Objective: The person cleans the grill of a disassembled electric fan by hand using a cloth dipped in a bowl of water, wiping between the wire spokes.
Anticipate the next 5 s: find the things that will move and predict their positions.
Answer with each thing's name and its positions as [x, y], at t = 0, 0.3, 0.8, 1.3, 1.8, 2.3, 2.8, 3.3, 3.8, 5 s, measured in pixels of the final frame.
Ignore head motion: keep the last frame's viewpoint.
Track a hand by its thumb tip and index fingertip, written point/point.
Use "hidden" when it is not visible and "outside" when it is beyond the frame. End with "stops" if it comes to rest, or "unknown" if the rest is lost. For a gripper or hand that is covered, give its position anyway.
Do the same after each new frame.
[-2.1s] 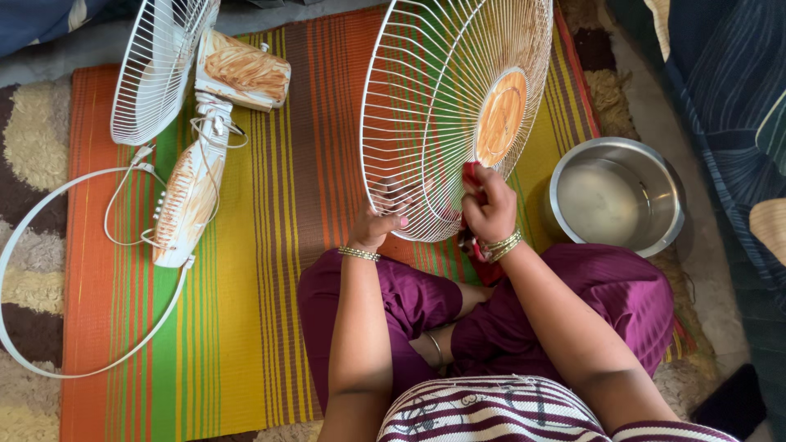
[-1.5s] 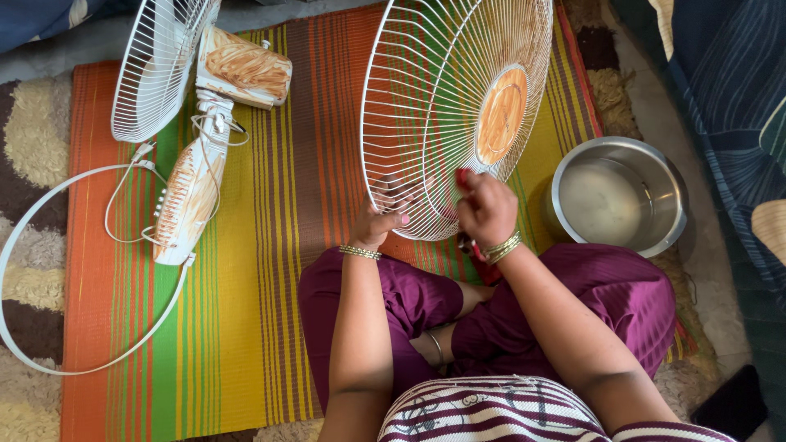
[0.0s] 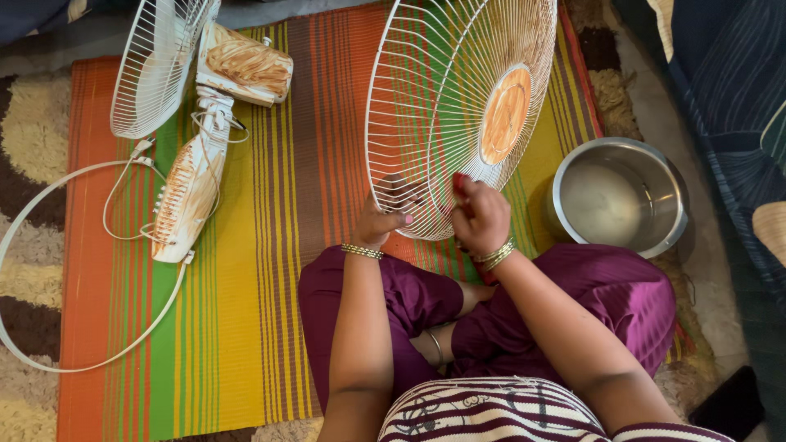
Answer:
white wire front fan grill with round hub: [463, 110] [460, 111] [446, 108] [423, 119] [420, 109] [454, 110] [477, 95] [475, 78] [474, 72] [434, 68]
red patterned cloth: [464, 203] [431, 207] [465, 229] [473, 252] [463, 244] [465, 249] [484, 247] [485, 235] [460, 231] [488, 236]
left hand: [411, 219]/[410, 189] [408, 217]/[406, 191] [405, 210]/[400, 186] [402, 198]/[395, 167] [428, 202]/[421, 190] [459, 219]/[458, 190] [486, 212]/[485, 184] [473, 179]/[474, 154] [474, 166]/[472, 146] [451, 176]/[452, 159]
right hand: [463, 202]/[461, 185] [440, 227]/[433, 206] [461, 220]/[449, 200] [488, 239]/[495, 234] [475, 235]/[504, 237] [488, 220]/[498, 217] [498, 206]/[506, 204] [514, 176]/[509, 188] [472, 202]/[473, 210] [528, 134]/[534, 149]

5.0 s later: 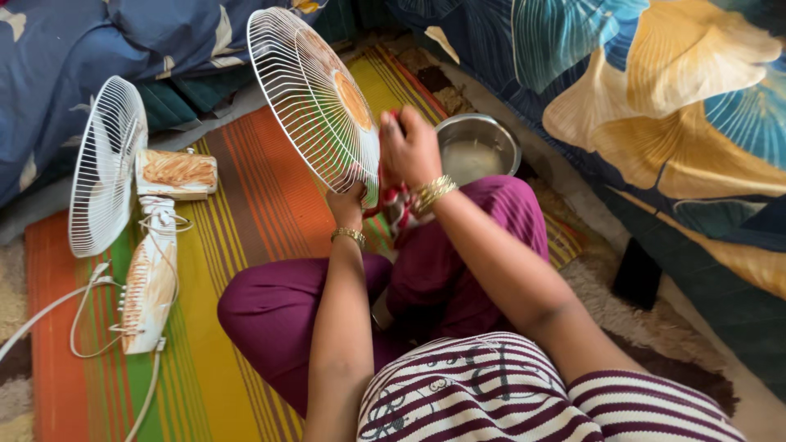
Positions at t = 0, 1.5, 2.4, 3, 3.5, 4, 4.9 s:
white wire front fan grill with round hub: [316, 103] [340, 121] [333, 126] [332, 126] [339, 125] [340, 127] [334, 128]
red patterned cloth: [394, 203] [405, 185] [401, 184] [397, 192] [396, 194] [394, 193] [389, 199]
left hand: [360, 178]/[357, 165] [355, 196]/[356, 186] [351, 200]/[348, 194] [352, 199]/[349, 187] [358, 204]/[356, 188] stops
right hand: [385, 116]/[397, 127] [405, 146]/[406, 149] [403, 148]/[410, 159] [389, 164]/[383, 145] [389, 165]/[381, 148] [388, 166]/[379, 148] [381, 178]/[368, 161]

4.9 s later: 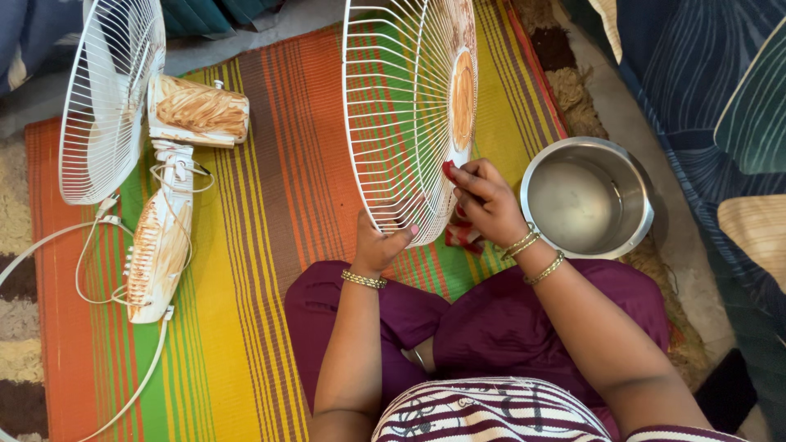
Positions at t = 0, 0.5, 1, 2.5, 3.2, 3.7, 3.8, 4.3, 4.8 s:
red patterned cloth: [463, 226] [446, 209] [448, 207] [475, 201] [474, 201] [474, 201] [474, 201] [453, 228] [455, 227]
left hand: [417, 227]/[416, 201] [412, 226]/[409, 205] [427, 232]/[424, 219] [433, 235]/[431, 217] [433, 233]/[429, 217] [431, 233]/[428, 218] [432, 230]/[430, 216] [434, 229]/[428, 216] [433, 228]/[425, 222]
right hand: [458, 194]/[447, 168] [447, 217]/[431, 195] [450, 214]/[441, 195] [440, 239]/[426, 228] [443, 235]/[427, 223] [443, 237]/[427, 227] [444, 233]/[429, 223] [458, 214]/[444, 200] [461, 209]/[445, 191]

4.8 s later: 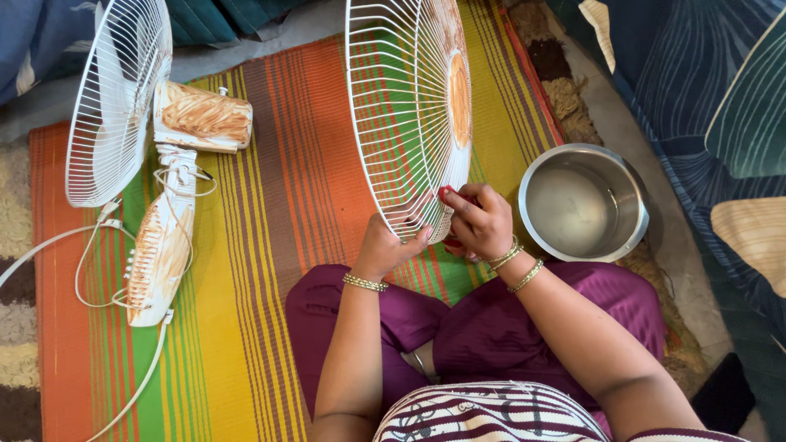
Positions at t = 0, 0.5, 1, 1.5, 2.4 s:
white wire front fan grill with round hub: [410, 110] [422, 111] [434, 114] [422, 112] [400, 100]
red patterned cloth: [453, 231] [464, 233] [472, 232] [464, 234] [476, 204]
left hand: [431, 232]/[423, 226] [441, 235]/[440, 214] [448, 241]/[443, 231] [438, 235]/[438, 211] [425, 223]/[422, 194]
right hand: [459, 213]/[443, 195] [472, 192]/[463, 171] [481, 176]/[476, 154] [469, 198]/[463, 173] [440, 235]/[421, 205]

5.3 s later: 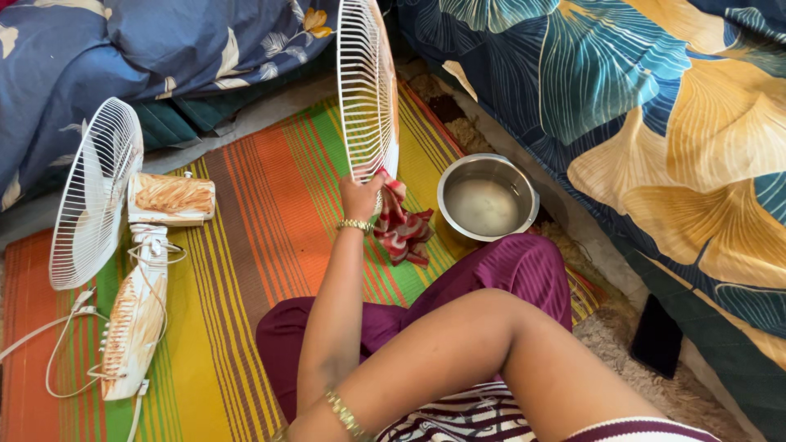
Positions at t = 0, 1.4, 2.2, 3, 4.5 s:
white wire front fan grill with round hub: [368, 88] [352, 130] [343, 134] [361, 134] [372, 132]
red patterned cloth: [400, 226] [398, 196] [397, 202] [405, 196] [404, 212]
left hand: [383, 173]/[381, 173] [373, 204]/[370, 197] [378, 205]/[373, 194] [385, 213]/[384, 206] [388, 212]/[386, 202]
right hand: outside [381, 211]/[386, 206] [397, 197]/[397, 187] [387, 210]/[388, 204] [399, 189]/[400, 185]

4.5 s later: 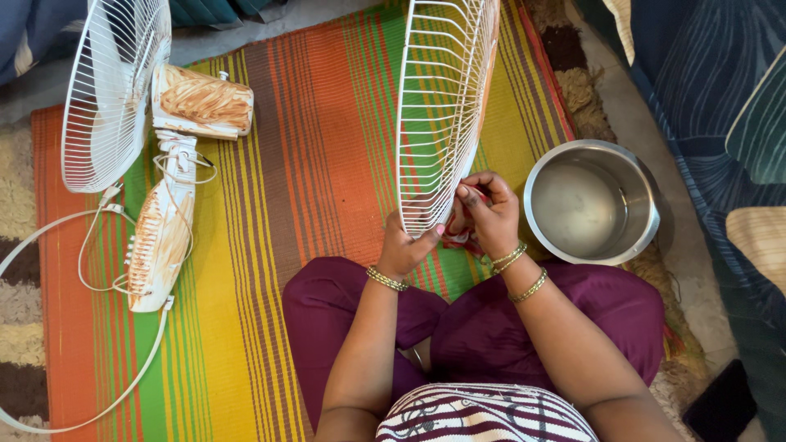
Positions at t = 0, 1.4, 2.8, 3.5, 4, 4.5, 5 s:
white wire front fan grill with round hub: [445, 108] [437, 107] [443, 108] [449, 112] [394, 121] [361, 133] [371, 133]
left hand: [442, 227]/[443, 209] [437, 226]/[436, 209] [423, 235]/[432, 200] [418, 214]/[427, 206] [426, 212]/[430, 200] stops
right hand: [462, 191]/[465, 185] [451, 201]/[455, 194] [455, 198]/[463, 190] [454, 208]/[457, 203] [445, 210]/[450, 204] [440, 224]/[439, 202] [445, 213]/[447, 202]

